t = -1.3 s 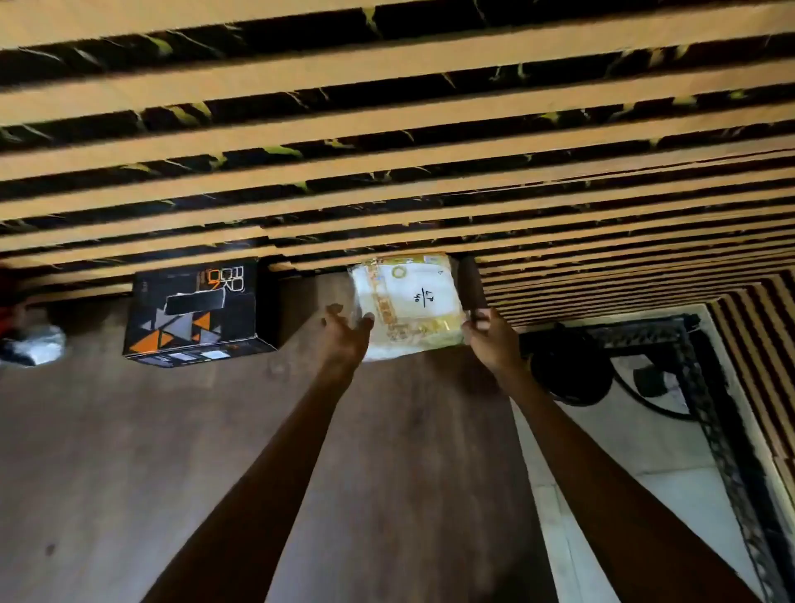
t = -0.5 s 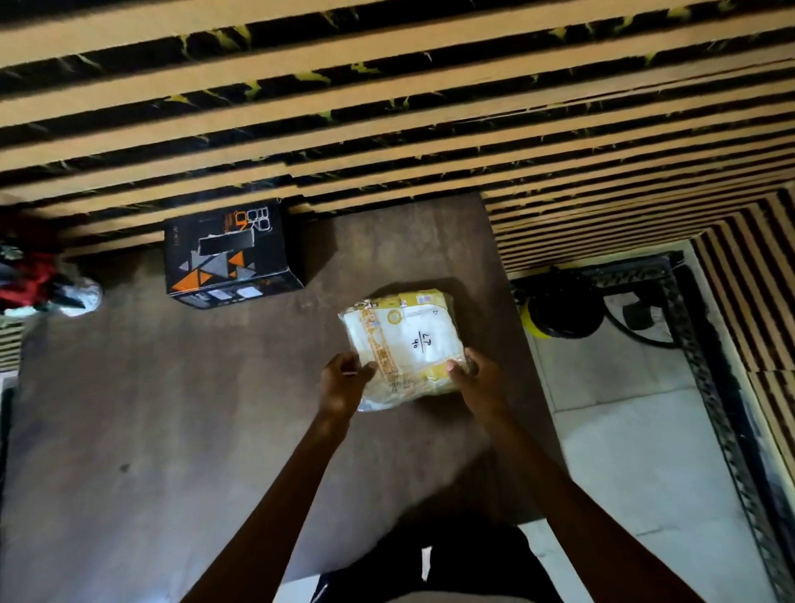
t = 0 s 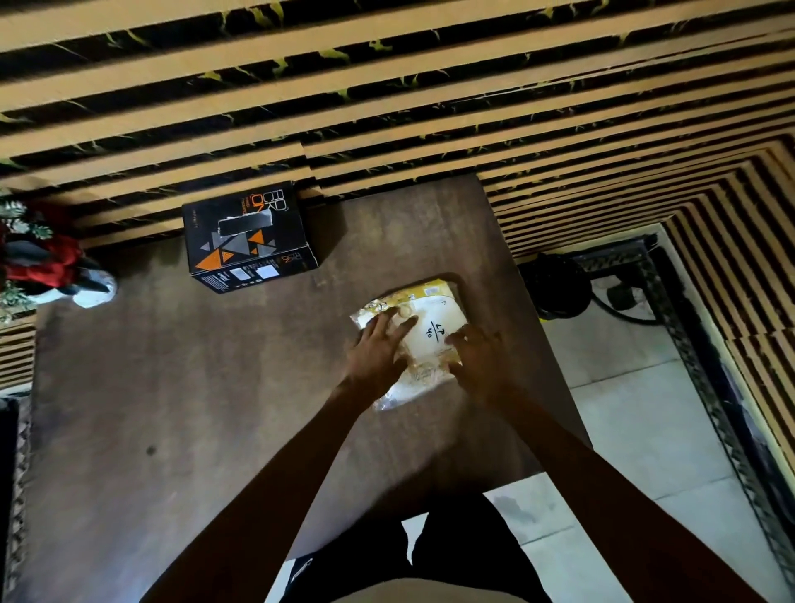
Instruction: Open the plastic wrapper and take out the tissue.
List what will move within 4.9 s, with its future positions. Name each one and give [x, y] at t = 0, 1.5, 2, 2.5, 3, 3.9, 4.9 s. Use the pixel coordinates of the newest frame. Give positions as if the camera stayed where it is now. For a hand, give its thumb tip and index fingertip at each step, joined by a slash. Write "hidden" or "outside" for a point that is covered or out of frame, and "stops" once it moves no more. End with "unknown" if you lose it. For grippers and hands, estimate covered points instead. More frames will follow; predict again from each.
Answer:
clear plastic wrapper with yellow print: [412, 341] [423, 344] [436, 345] [444, 348] [448, 350] [459, 348] [452, 340]
stack of white tissues with orange border: [415, 341] [423, 341] [428, 338] [437, 339] [437, 341] [445, 338] [432, 336]
left hand: [407, 358]/[411, 314] [424, 359]/[414, 330] [444, 411]/[445, 409] [458, 382]/[452, 391] [443, 374]/[444, 380] [482, 390]/[482, 397] [389, 328]/[387, 332]
right hand: [447, 363]/[448, 342] [466, 382]/[457, 376] [493, 400]/[487, 395] [497, 378]/[491, 371] [510, 415]/[501, 407] [475, 365]/[478, 370] [466, 334]/[452, 331]

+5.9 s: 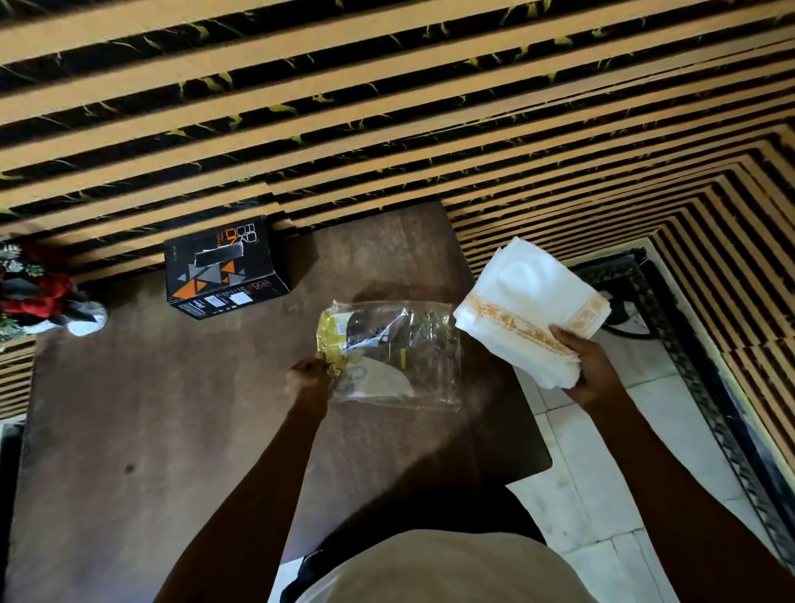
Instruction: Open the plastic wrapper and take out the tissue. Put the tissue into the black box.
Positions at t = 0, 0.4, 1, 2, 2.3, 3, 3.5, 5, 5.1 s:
clear plastic wrapper with yellow print: [390, 353] [411, 319] [411, 323] [419, 323] stops
stack of white tissues with orange border: [532, 311] [440, 411] [441, 402] [450, 397] [450, 397] [450, 397] [450, 397] [444, 401] [443, 402]
black box with orange triangles: [225, 267] [225, 267] [225, 267] [214, 275] [230, 357] [242, 421] [247, 420] [240, 426] [241, 424]
left hand: [323, 352]/[329, 361] [349, 345]/[359, 356] [353, 348]/[347, 341] [170, 296]/[171, 291] [178, 392]/[175, 375] [283, 461]/[256, 382] [287, 458]/[268, 375] [323, 449]/[305, 367] [325, 451]/[304, 367]
right hand: [550, 332]/[539, 315] [459, 410]/[448, 399] [457, 358]/[465, 342] [221, 277]/[264, 264] [254, 381]/[283, 346] [301, 411]/[305, 401] [303, 404]/[309, 394] [454, 400]/[473, 391] [456, 402]/[465, 395]

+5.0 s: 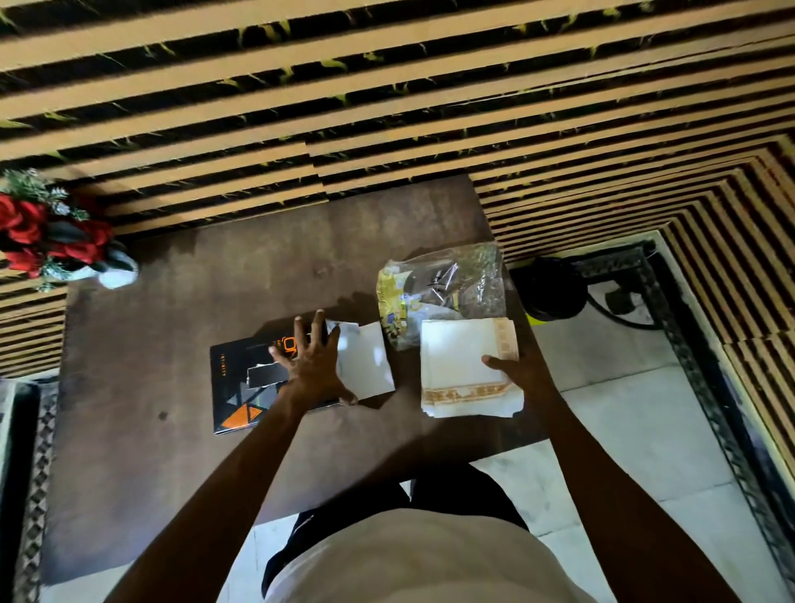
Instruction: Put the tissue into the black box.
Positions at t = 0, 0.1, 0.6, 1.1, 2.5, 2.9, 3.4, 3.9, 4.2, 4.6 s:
stack of white tissues with orange border: [470, 367] [469, 367] [456, 376] [401, 344] [378, 354] [371, 359] [365, 362] [362, 359] [357, 362] [357, 364]
black box with orange triangles: [276, 378] [279, 377] [279, 378] [279, 377] [269, 376] [262, 378] stops
left hand: [357, 402]/[339, 325] [359, 405]/[339, 326] [359, 411]/[337, 326] [356, 405]/[335, 320] [353, 387]/[336, 335] [342, 399]/[328, 334] [352, 387]/[325, 326] [344, 384]/[328, 343] [340, 387]/[329, 339] [337, 391]/[326, 341]
right hand: [483, 363]/[499, 357] [484, 365]/[492, 360] [484, 379]/[479, 356] [452, 349]/[442, 339] [408, 337]/[402, 324] [406, 349]/[395, 339] [393, 340]/[384, 334] [390, 334]/[380, 340] [385, 345]/[370, 344] [362, 358]/[363, 357]

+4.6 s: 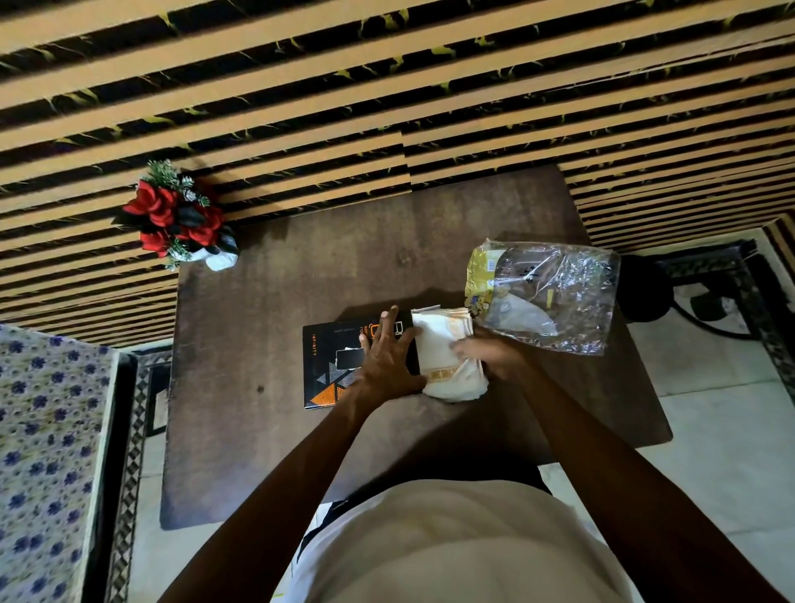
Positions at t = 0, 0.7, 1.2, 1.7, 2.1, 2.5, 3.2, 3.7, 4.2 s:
stack of white tissues with orange border: [446, 353] [440, 350] [432, 349] [400, 351] [376, 352] [351, 353] [362, 353] [349, 343] [337, 204]
black box with orange triangles: [359, 361] [357, 358] [353, 356] [354, 352] [349, 350] [353, 356] [359, 358] [340, 345] [329, 204]
left hand: [429, 378]/[417, 328] [417, 393]/[414, 316] [414, 393]/[414, 310] [397, 402]/[394, 311] [395, 401]/[392, 311] [434, 397]/[425, 312] [350, 350]/[326, 317] [322, 353]/[307, 339] [321, 227]/[309, 212]
right hand: [450, 348]/[449, 347] [436, 374]/[446, 347] [427, 379]/[435, 350] [405, 356]/[408, 351] [409, 360]/[405, 356] [458, 355]/[464, 348] [411, 350]/[423, 352] [395, 345]/[404, 339] [377, 220]/[392, 207]

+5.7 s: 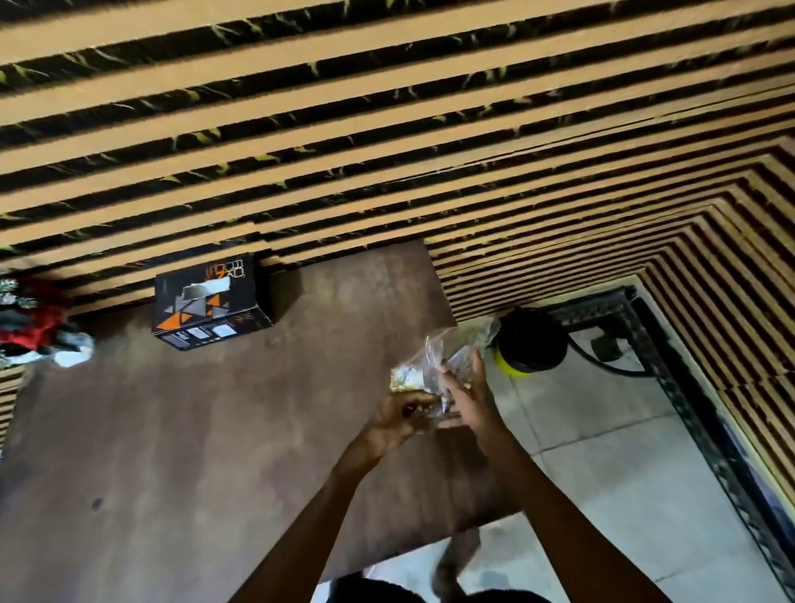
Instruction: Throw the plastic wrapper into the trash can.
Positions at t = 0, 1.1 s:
clear plastic wrapper with yellow print: [440, 367] [594, 308]
left hand: [421, 426]/[424, 404] [594, 319]/[567, 303]
right hand: [440, 366]/[468, 343] [601, 307]/[603, 295]

